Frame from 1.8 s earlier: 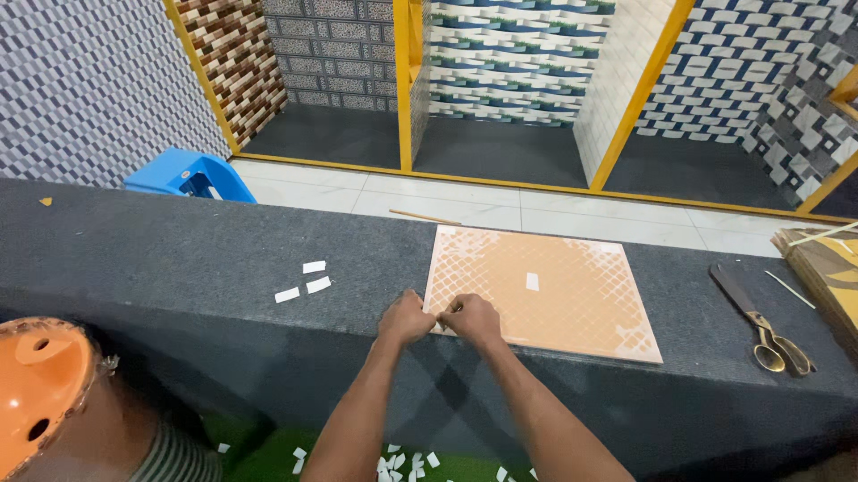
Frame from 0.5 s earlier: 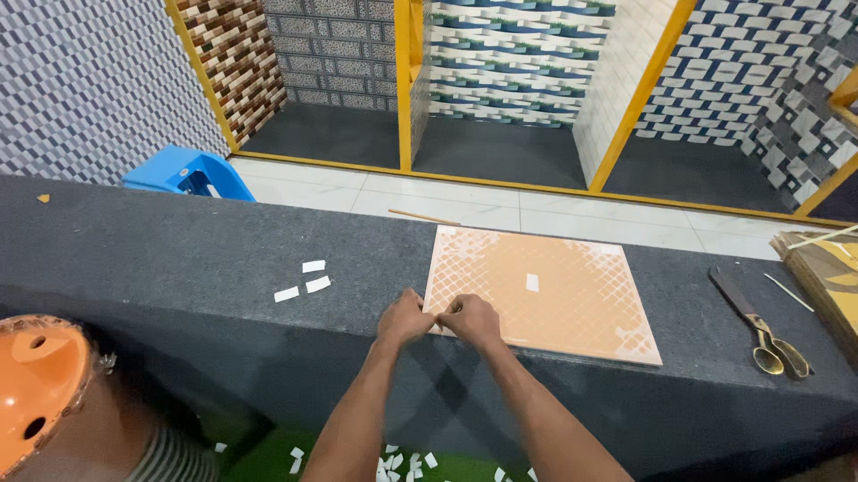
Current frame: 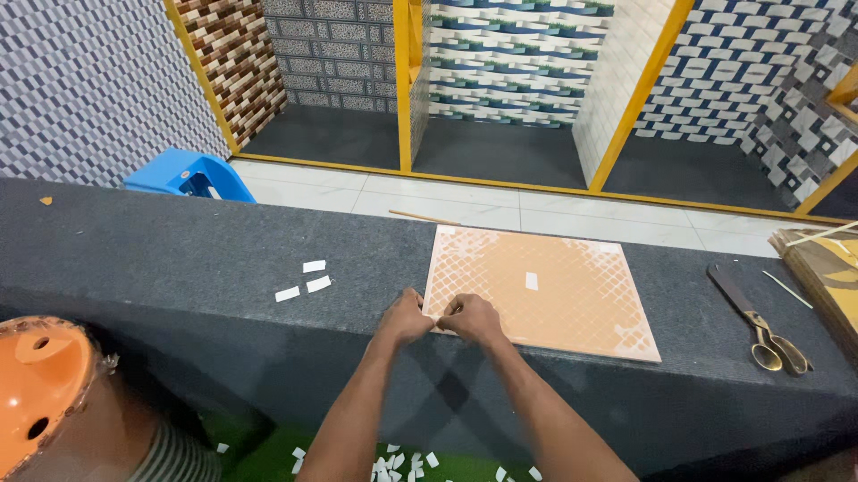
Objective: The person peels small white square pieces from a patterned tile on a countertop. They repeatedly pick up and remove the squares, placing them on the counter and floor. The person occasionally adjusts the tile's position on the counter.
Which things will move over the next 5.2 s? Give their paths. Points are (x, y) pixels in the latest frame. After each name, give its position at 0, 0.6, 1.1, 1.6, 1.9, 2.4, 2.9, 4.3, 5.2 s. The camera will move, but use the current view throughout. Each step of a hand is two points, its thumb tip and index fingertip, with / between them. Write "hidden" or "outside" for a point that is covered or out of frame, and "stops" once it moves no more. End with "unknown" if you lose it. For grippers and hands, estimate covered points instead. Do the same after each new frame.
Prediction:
white adhesive tape piece: (319, 284) (319, 284) (319, 284) (319, 284) (319, 284) (328, 286) (327, 268) (335, 332) (286, 330)
left hand: (429, 325)/(421, 308) (425, 320)/(422, 309) (427, 322)/(420, 308) (380, 292)/(384, 283) (327, 285)/(327, 271) (327, 291)/(330, 279) (330, 269)/(332, 271) (331, 327)/(336, 325) (275, 333)/(286, 331)
right hand: (437, 326)/(444, 318) (445, 317)/(446, 317) (437, 319)/(443, 319) (384, 290)/(389, 290) (348, 288)/(354, 280) (331, 290)/(336, 279) (338, 267)/(341, 266) (338, 318)/(337, 314) (297, 319)/(298, 321)

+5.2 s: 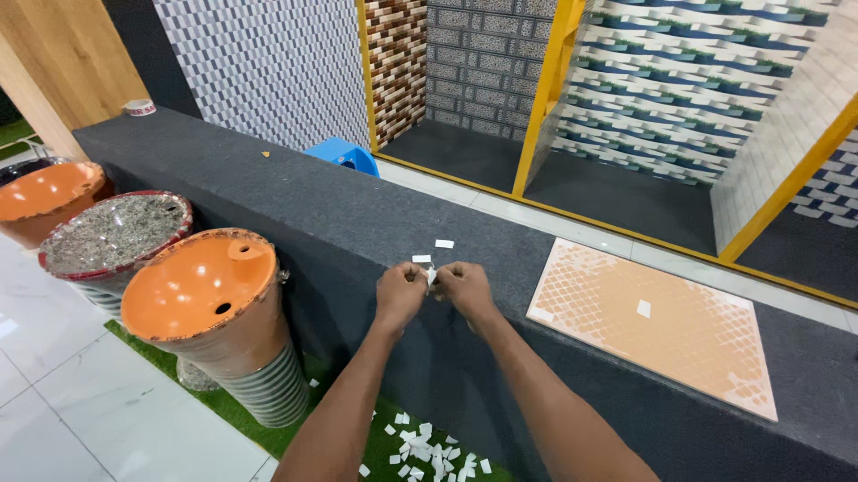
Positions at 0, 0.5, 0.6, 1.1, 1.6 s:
white adhesive tape piece: (432, 276) (436, 260) (436, 260) (444, 265) (462, 284)
left hand: (424, 275)/(430, 278) (392, 276)/(394, 279) (389, 276)/(391, 279) (426, 264)/(431, 273) (462, 265)/(463, 266)
right hand: (438, 272)/(435, 275) (447, 258)/(442, 263) (450, 257)/(445, 262) (459, 262)/(454, 264) (474, 275)/(471, 280)

